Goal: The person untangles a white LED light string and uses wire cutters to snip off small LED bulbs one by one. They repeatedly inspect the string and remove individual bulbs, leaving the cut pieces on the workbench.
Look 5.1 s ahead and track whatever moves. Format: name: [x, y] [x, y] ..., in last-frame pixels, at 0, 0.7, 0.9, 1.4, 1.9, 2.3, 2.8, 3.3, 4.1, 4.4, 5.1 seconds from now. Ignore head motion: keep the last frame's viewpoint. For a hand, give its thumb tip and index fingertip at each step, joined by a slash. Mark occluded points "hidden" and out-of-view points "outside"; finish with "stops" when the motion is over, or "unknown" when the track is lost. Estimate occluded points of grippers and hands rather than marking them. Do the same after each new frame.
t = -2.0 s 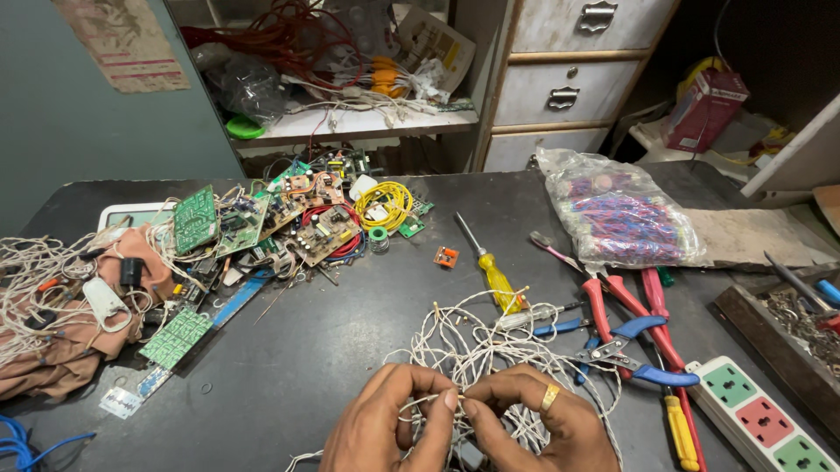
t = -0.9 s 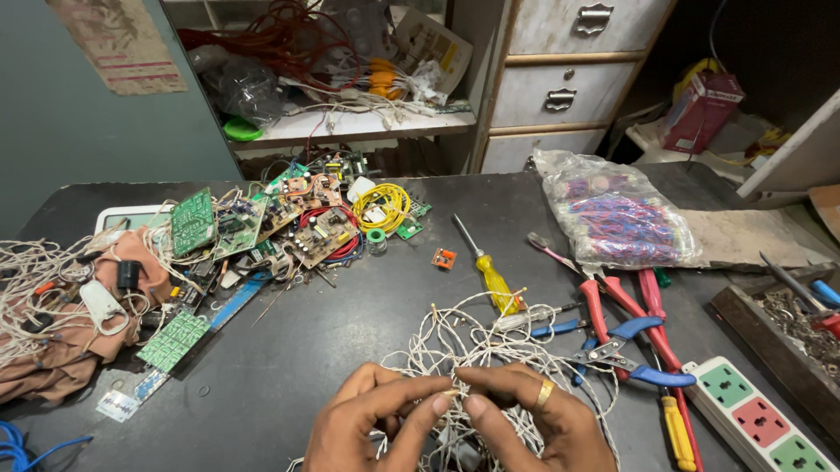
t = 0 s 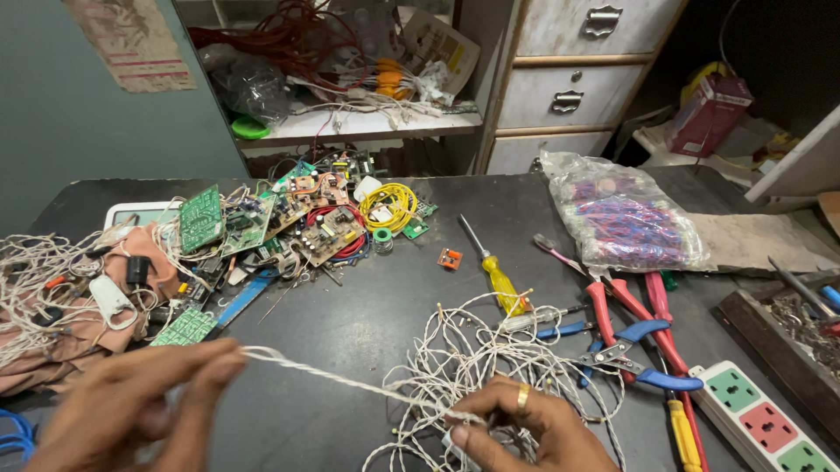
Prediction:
left hand: [223, 363]/[225, 342] [429, 415]/[439, 388] [397, 394]/[404, 372] [426, 405]/[435, 387] [433, 384]/[442, 383] [436, 381]/[450, 382] [452, 412]/[456, 399] [456, 396]/[463, 373] [473, 394]/[476, 370] stops
right hand: [463, 439]/[456, 421] [486, 403]/[479, 348] [498, 441]/[464, 378] [478, 428]/[466, 413] [495, 398]/[493, 385] [490, 400]/[490, 384] [483, 411]/[472, 384] [491, 388]/[479, 376] [513, 377]/[495, 378] [514, 378]/[496, 378] [511, 378]/[490, 374]

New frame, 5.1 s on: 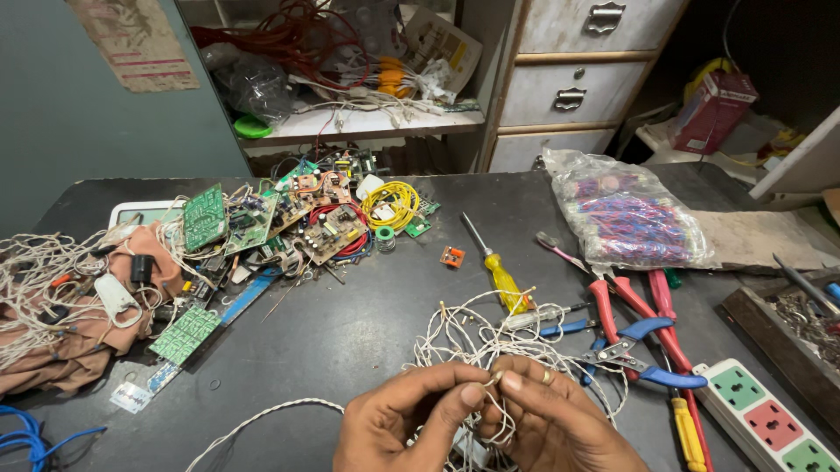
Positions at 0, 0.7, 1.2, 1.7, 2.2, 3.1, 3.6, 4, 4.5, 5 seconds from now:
left hand: [473, 389]/[479, 367] [474, 390]/[480, 369] [470, 392]/[464, 368] [466, 387]/[464, 371] [460, 395]/[467, 379] [449, 392]/[455, 377] [475, 398]/[474, 376] [486, 402]/[481, 388] [471, 381]/[469, 371] [478, 382]/[479, 368]
right hand: [513, 377]/[492, 373] [510, 376]/[495, 377] [512, 381]/[493, 373] [508, 383]/[496, 373] [494, 394]/[491, 381] [490, 390]/[484, 377] [504, 385]/[485, 377] [513, 387]/[493, 371] [508, 385]/[491, 369] [506, 386]/[493, 368]

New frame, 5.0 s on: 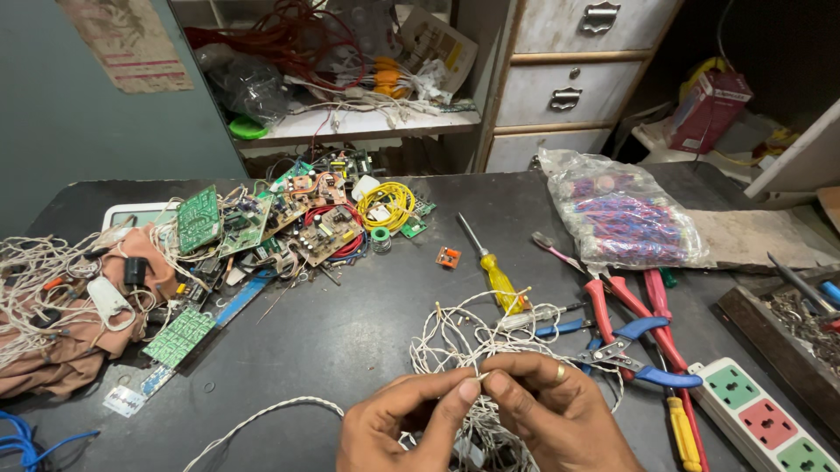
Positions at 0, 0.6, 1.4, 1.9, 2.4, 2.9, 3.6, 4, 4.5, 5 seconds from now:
left hand: [475, 382]/[475, 368] [474, 389]/[467, 380] [463, 381]/[459, 371] [465, 388]/[465, 370] [454, 380]/[454, 360] [477, 397]/[473, 375] [474, 398]/[460, 385] [467, 391]/[459, 386] [448, 374]/[443, 366] [462, 378]/[454, 370]
right hand: [502, 386]/[490, 369] [500, 385]/[486, 368] [493, 390]/[483, 371] [492, 390]/[484, 380] [493, 388]/[493, 374] [491, 399]/[489, 379] [493, 397]/[491, 381] [490, 384]/[489, 368] [489, 404]/[486, 386] [480, 408]/[473, 384]

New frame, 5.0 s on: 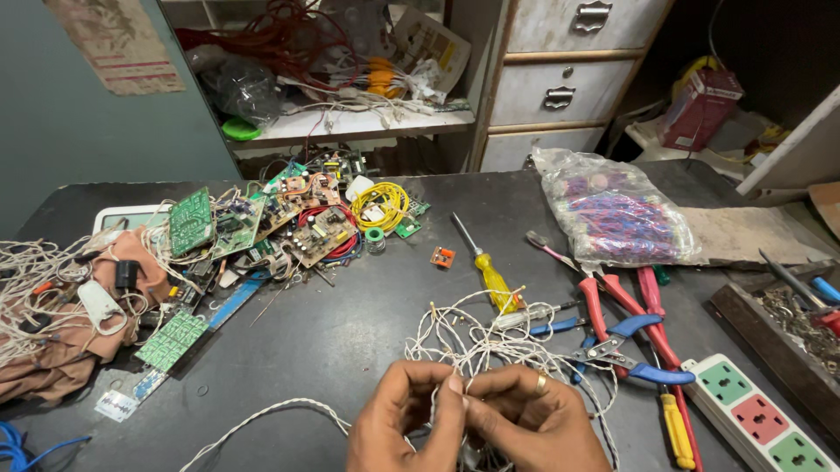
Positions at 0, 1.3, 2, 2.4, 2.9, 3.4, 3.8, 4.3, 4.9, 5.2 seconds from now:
blue-handled wire cutters: [621, 351] [621, 356] [504, 381] [485, 398] [482, 397] [483, 393] [541, 343] [528, 389] [513, 378] [489, 387]
left hand: [456, 379]/[448, 371] [457, 387]/[450, 369] [436, 376]/[410, 336] [442, 374]/[413, 337] [449, 378]/[409, 341] [451, 378]/[413, 342] [453, 393]/[422, 350] [468, 408]/[442, 371] [448, 379]/[440, 369] [442, 379]/[435, 362]
right hand: [475, 409]/[467, 385] [644, 388]/[618, 323] [515, 406]/[486, 357] [502, 427]/[477, 339] [499, 432]/[470, 332] [500, 427]/[481, 364] [539, 372]/[521, 345] [479, 405]/[474, 391] [492, 378]/[492, 341] [485, 402]/[478, 323]

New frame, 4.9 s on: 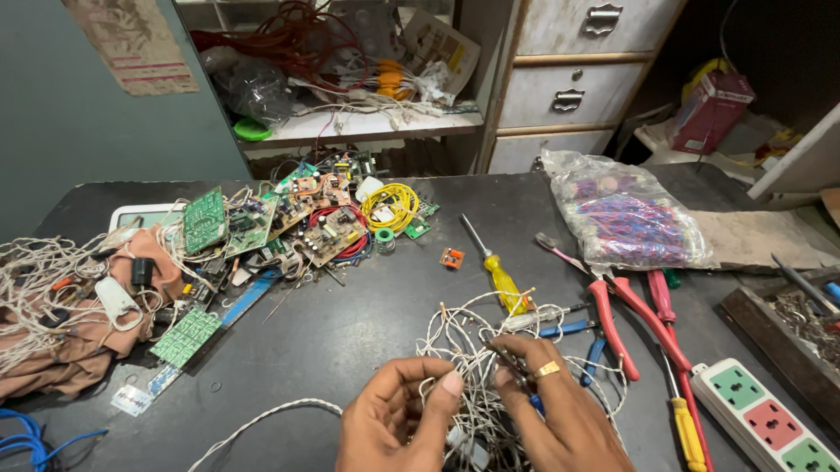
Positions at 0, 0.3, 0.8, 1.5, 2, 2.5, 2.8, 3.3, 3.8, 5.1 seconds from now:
blue-handled wire cutters: [522, 378] [498, 385] [491, 388] [573, 333] [616, 353] [620, 363] stops
left hand: [457, 378]/[448, 367] [450, 377]/[444, 361] [459, 381]/[450, 365] [456, 384]/[449, 371] [456, 377]/[448, 367] [460, 382]/[456, 366] [454, 372]/[450, 358] [463, 379]/[469, 366] [466, 380]/[468, 363] [463, 397]/[459, 397]
right hand: [500, 377]/[500, 340] [493, 401]/[487, 322] [497, 423]/[489, 348] [568, 359]/[561, 331] [577, 350]/[597, 320] [480, 405]/[481, 381] [505, 386]/[501, 367] [488, 390]/[480, 377] [487, 390]/[480, 381] [485, 411]/[480, 383]

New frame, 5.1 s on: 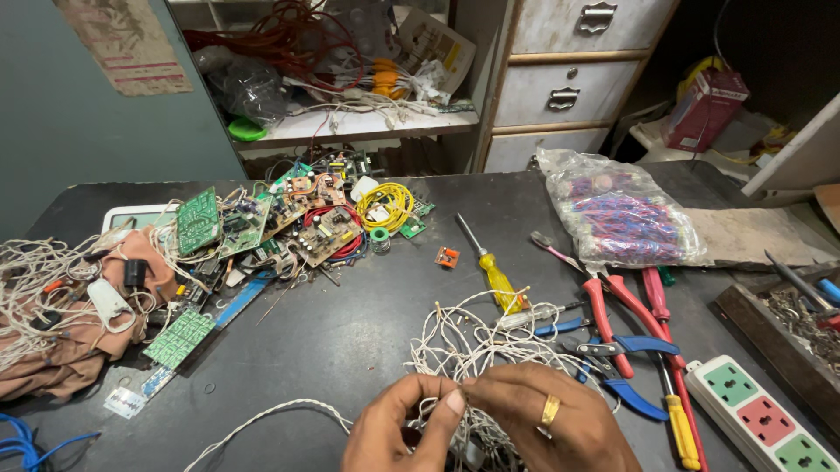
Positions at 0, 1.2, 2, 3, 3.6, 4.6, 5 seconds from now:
left hand: [459, 394]/[455, 394] [450, 382]/[445, 368] [453, 388]/[453, 371] [469, 395]/[470, 381] [452, 378]/[461, 362] [467, 400]/[457, 384] [466, 410]/[460, 383]
right hand: [480, 407]/[475, 380] [481, 415]/[483, 369] [496, 382]/[488, 373] [509, 381]/[511, 369] [484, 396]/[485, 351] [490, 387]/[486, 370] [497, 383]/[489, 369]

